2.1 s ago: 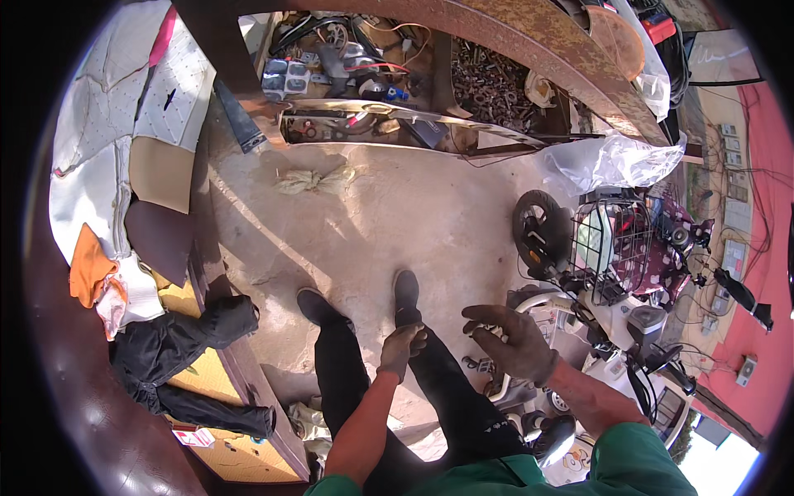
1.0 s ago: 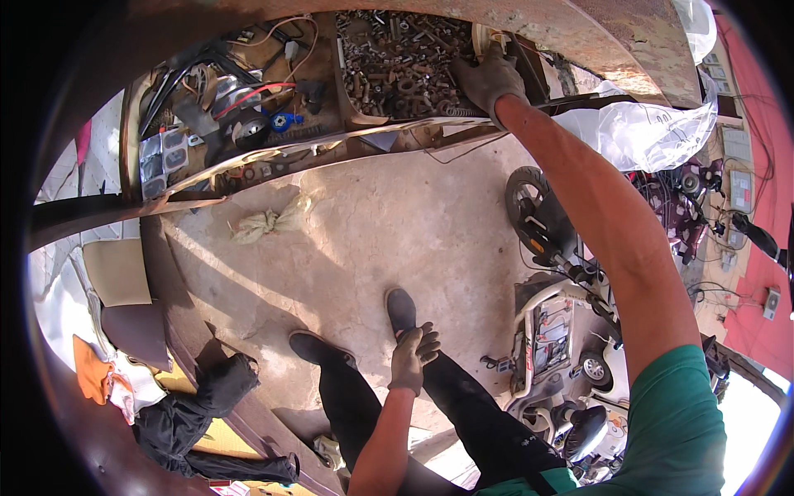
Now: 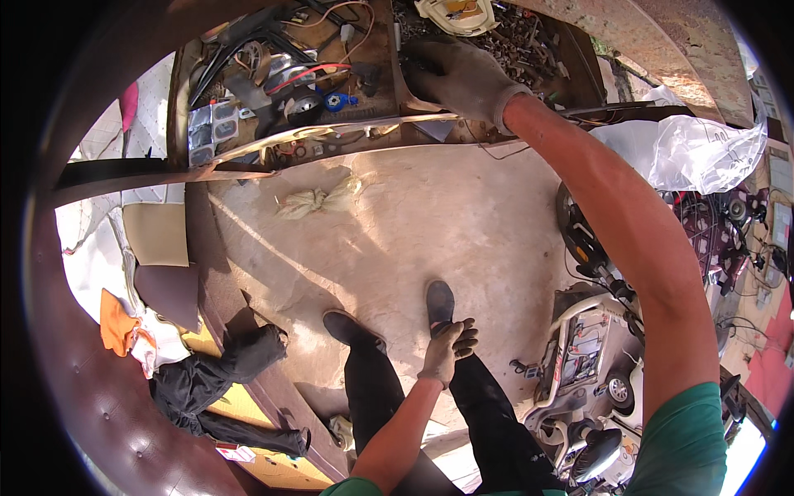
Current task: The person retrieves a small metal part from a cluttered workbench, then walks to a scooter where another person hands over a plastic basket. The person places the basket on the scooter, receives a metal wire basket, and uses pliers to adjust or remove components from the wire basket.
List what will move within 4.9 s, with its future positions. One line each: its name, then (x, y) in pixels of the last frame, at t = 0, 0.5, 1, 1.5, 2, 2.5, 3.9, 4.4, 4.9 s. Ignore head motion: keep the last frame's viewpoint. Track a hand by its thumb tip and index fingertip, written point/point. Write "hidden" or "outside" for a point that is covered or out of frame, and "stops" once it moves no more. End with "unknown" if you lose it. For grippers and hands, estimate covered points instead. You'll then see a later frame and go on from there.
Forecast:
left hand: (459, 325)/(471, 324) (442, 317)/(457, 313) (427, 311)/(445, 305) (426, 307)/(443, 301) (420, 303)/(440, 298) (419, 301)/(438, 296) (419, 300)/(438, 295) (415, 295)/(435, 290) (413, 295)/(433, 289)
right hand: (416, 72)/(413, 54) (312, 33)/(313, 11) (316, 37)/(322, 20) (325, 57)/(323, 43) (327, 1)/outside (327, 5)/outside (309, 29)/(320, 19) (252, 73)/(263, 50) (285, 47)/(291, 24)

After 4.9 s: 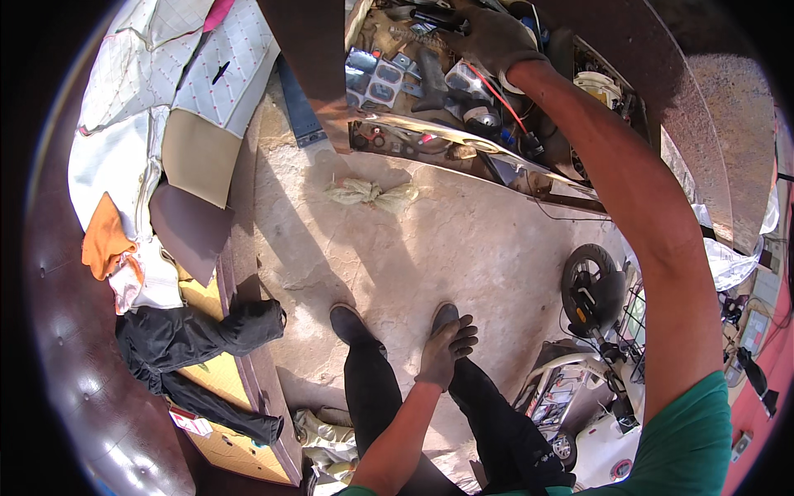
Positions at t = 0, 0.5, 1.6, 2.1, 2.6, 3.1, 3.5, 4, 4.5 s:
small metal plate with holes: hidden hidden hidden hidden (493, 253) (469, 315) (454, 349) stops
left hand: (454, 323)/(468, 322) (456, 323)/(469, 322) (455, 322)/(468, 320) (454, 323)/(466, 322) (452, 323)/(466, 321) (434, 323)/(462, 317) (441, 327)/(457, 329) (443, 325)/(465, 334) (453, 325)/(474, 333)
right hand: (447, 34)/(457, 15) (432, 80)/(430, 64) (434, 33)/(446, 25) (490, 37)/(471, 41) (486, 264)/(467, 256) (454, 369)/(450, 340) (469, 364)/(465, 334) (610, 172)/(604, 157) (586, 147)/(583, 125)

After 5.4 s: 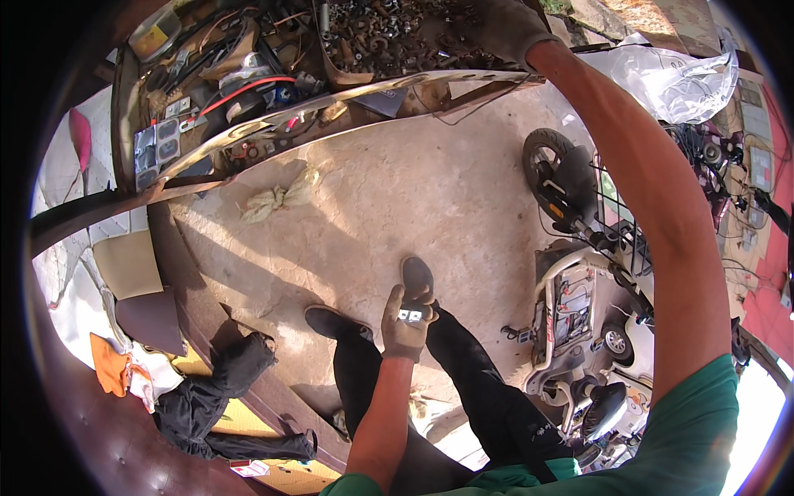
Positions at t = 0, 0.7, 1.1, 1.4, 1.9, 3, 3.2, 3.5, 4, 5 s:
small metal plate with holes: (409, 316) (406, 318) (407, 322) (408, 321) (396, 369) (502, 465) (477, 488) outside outside outside
left hand: (394, 289)/(420, 289) (391, 291)/(417, 290) (393, 292)/(413, 295) (396, 290)/(411, 294) (409, 357)/(408, 341) (231, 416)/(234, 417) (295, 404)/(288, 401) (433, 398)/(410, 395) (517, 422)/(501, 421) (606, 411)/(599, 412)
right hand: (468, 27)/(471, 22) (480, 21)/(484, 18) outside (486, 2)/outside (406, 379)/(401, 363) (511, 462)/(504, 460) (481, 489)/(480, 485) outside outside outside

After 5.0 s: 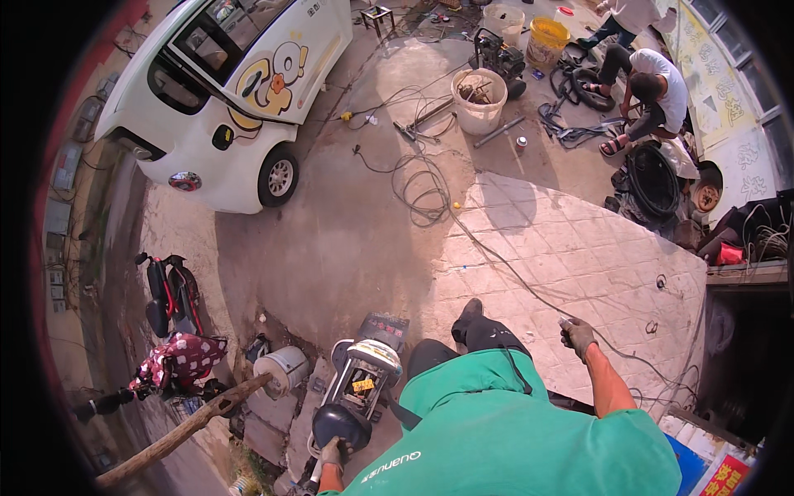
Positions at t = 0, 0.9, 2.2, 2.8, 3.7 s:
small metal plate with holes: (564, 324) hidden hidden (452, 12) outside
left hand: (339, 438)/(346, 440) (284, 196)/(289, 200) (320, 62)/(323, 68) (353, 31)/(355, 35) (367, 2)/(368, 4)
right hand: (559, 329)/(561, 331) (497, 191)/(498, 196) (449, 58)/(448, 58) (453, 12)/(453, 14) outside

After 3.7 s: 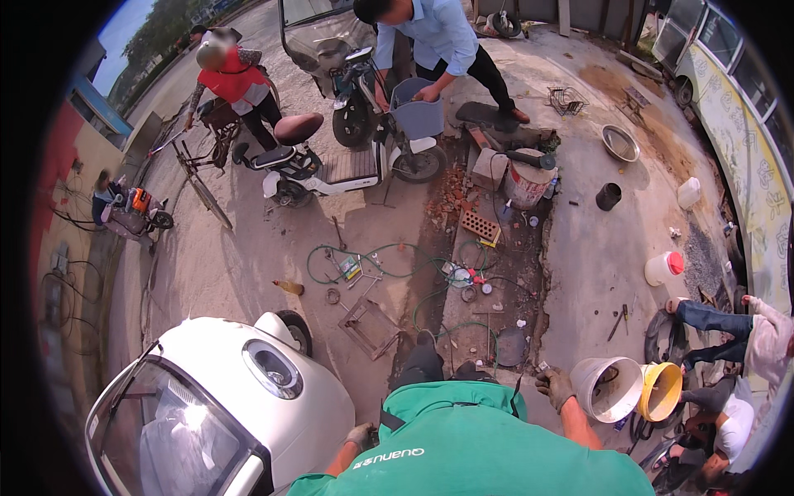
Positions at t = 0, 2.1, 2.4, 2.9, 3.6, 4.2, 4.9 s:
small metal plate with holes: (543, 367) (477, 133) (470, 131) hidden hidden hidden hidden
left hand: (371, 421)/(376, 424) (347, 211)/(352, 218) (342, 210)/(347, 216) (345, 208)/(350, 215) (344, 188)/(349, 195) (347, 159)/(350, 168) (380, 129)/(383, 138)
right hand: (546, 371)/(544, 370) (470, 136)/(469, 141) (465, 131)/(465, 139) (470, 138)/(471, 146) (470, 124)/(465, 127) (442, 101)/(449, 112) (440, 115)/(445, 121)

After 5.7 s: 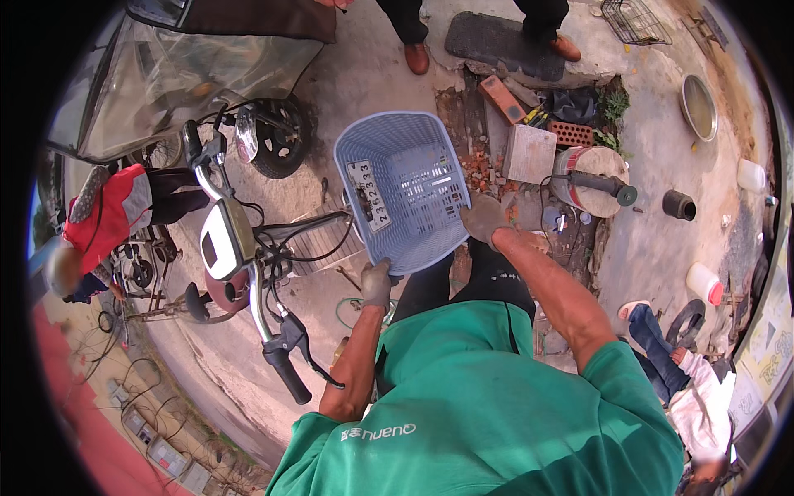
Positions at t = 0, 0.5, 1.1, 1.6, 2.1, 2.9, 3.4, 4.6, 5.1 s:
small metal plate with holes: hidden hidden hidden hidden hidden hidden hidden (516, 329) (505, 367)
left hand: (386, 259)/(386, 260) (387, 251)/(388, 256) (385, 262)/(383, 263) (384, 260)/(380, 261) (387, 261)/(384, 262) (386, 255)/(382, 255) (384, 251)/(382, 252) (349, 294)/(353, 296) (362, 306)/(365, 306)
right hand: (456, 209)/(462, 202) (462, 208)/(468, 201) (465, 212)/(471, 207) (464, 213)/(468, 206) (466, 209)/(471, 205) (467, 209)/(473, 204) (468, 207)/(470, 198) (521, 335)/(522, 322) (513, 363)/(513, 355)

